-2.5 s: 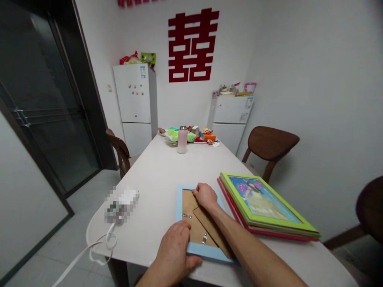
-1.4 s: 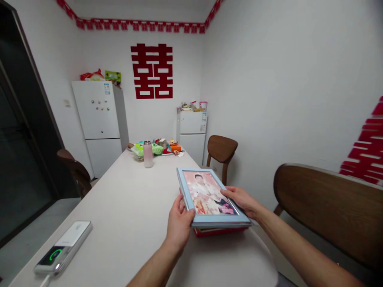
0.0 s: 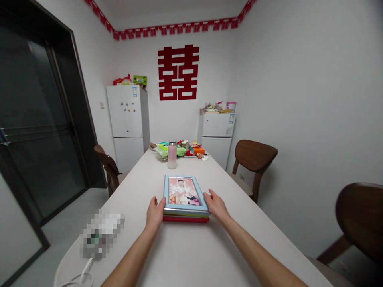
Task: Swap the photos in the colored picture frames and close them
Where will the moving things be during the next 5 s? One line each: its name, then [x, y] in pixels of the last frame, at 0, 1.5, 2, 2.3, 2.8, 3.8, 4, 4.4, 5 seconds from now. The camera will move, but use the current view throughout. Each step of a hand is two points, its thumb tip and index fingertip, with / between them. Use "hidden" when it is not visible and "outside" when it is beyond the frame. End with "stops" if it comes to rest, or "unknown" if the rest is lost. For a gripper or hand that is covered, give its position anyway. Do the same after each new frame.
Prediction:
light blue picture frame: [184, 194] [180, 194] [209, 222] [225, 279] outside outside outside [198, 286] [202, 286]
lime green picture frame: [186, 213] [179, 196] stops
brown backing board with stand: hidden hidden hidden [223, 278] outside [201, 285] [196, 282] [193, 282] [199, 283]
left hand: [166, 196]/[162, 193] [174, 208]/[180, 222] [210, 267]/[211, 243] outside outside outside outside/[171, 259] outside/[171, 262] outside/[174, 256]
right hand: [204, 192]/[204, 186] [185, 216]/[181, 207] [228, 220]/[222, 203] [257, 250]/[240, 229] [235, 267]/[220, 251] [212, 259]/[206, 247] [183, 275]/[180, 270] [179, 262]/[178, 264] [192, 240]/[188, 227]

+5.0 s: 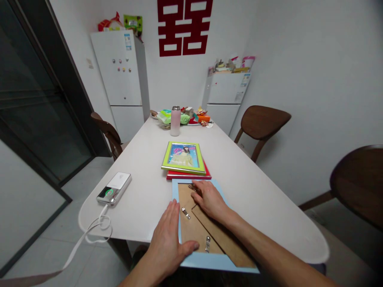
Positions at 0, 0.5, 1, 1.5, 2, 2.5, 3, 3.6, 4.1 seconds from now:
light blue picture frame: [205, 223] [204, 223] [206, 226] [206, 226] [208, 224] [218, 228] [214, 226] [214, 226] [211, 227]
brown backing board with stand: [202, 222] [203, 219] [199, 218] [148, 221] [150, 219] [135, 211] stops
left hand: [191, 243]/[180, 204] [192, 244]/[179, 205] [186, 220]/[180, 201] [136, 207]/[133, 196] [144, 213]/[142, 194] [251, 257]/[219, 200] [156, 211]/[149, 184] [153, 223]/[151, 199] [175, 257]/[181, 221]
right hand: [196, 193]/[192, 183] [206, 244]/[198, 235] [210, 226]/[200, 212] [219, 208]/[218, 198] [224, 208]/[222, 191] [232, 204]/[231, 183] [231, 205]/[230, 192] [227, 205]/[225, 193] [192, 214]/[192, 190]

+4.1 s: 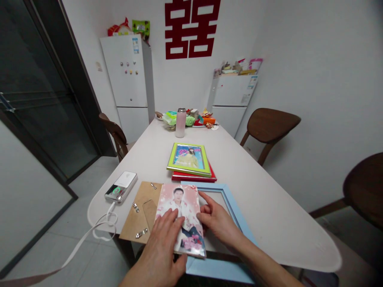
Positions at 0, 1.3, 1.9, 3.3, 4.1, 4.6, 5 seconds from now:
light blue picture frame: [215, 228] [219, 230] [220, 229] [215, 222] [214, 219] [212, 222] [211, 221]
brown backing board with stand: [145, 212] [145, 212] [151, 218] [218, 219] [219, 216] [216, 214] [210, 213]
left hand: [179, 255]/[185, 221] outside/[205, 230] [138, 245]/[145, 212] [224, 283]/[211, 233] [212, 276]/[208, 234] [215, 283]/[206, 244] [216, 283]/[205, 250]
right hand: [197, 214]/[197, 191] [221, 206]/[222, 191] [166, 234]/[165, 213] [231, 217]/[223, 205] [228, 260]/[212, 249] [205, 223]/[194, 214] [201, 226]/[191, 220]

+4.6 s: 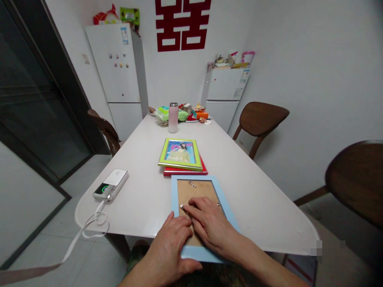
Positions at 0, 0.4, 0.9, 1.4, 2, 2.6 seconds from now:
light blue picture frame: [201, 215] [200, 214] [203, 217] [205, 218] [247, 194] [251, 181]
pink portrait photo: hidden hidden hidden hidden [252, 192] [251, 179]
left hand: [203, 275]/[195, 238] [203, 274]/[194, 243] [198, 273]/[192, 245] [223, 266]/[220, 240] [258, 214]/[234, 182] [241, 202]/[236, 185]
right hand: [194, 217]/[183, 209] [190, 220]/[181, 214] [192, 181]/[193, 184] [219, 187]/[215, 189] [259, 196]/[256, 185] [265, 176]/[262, 170]

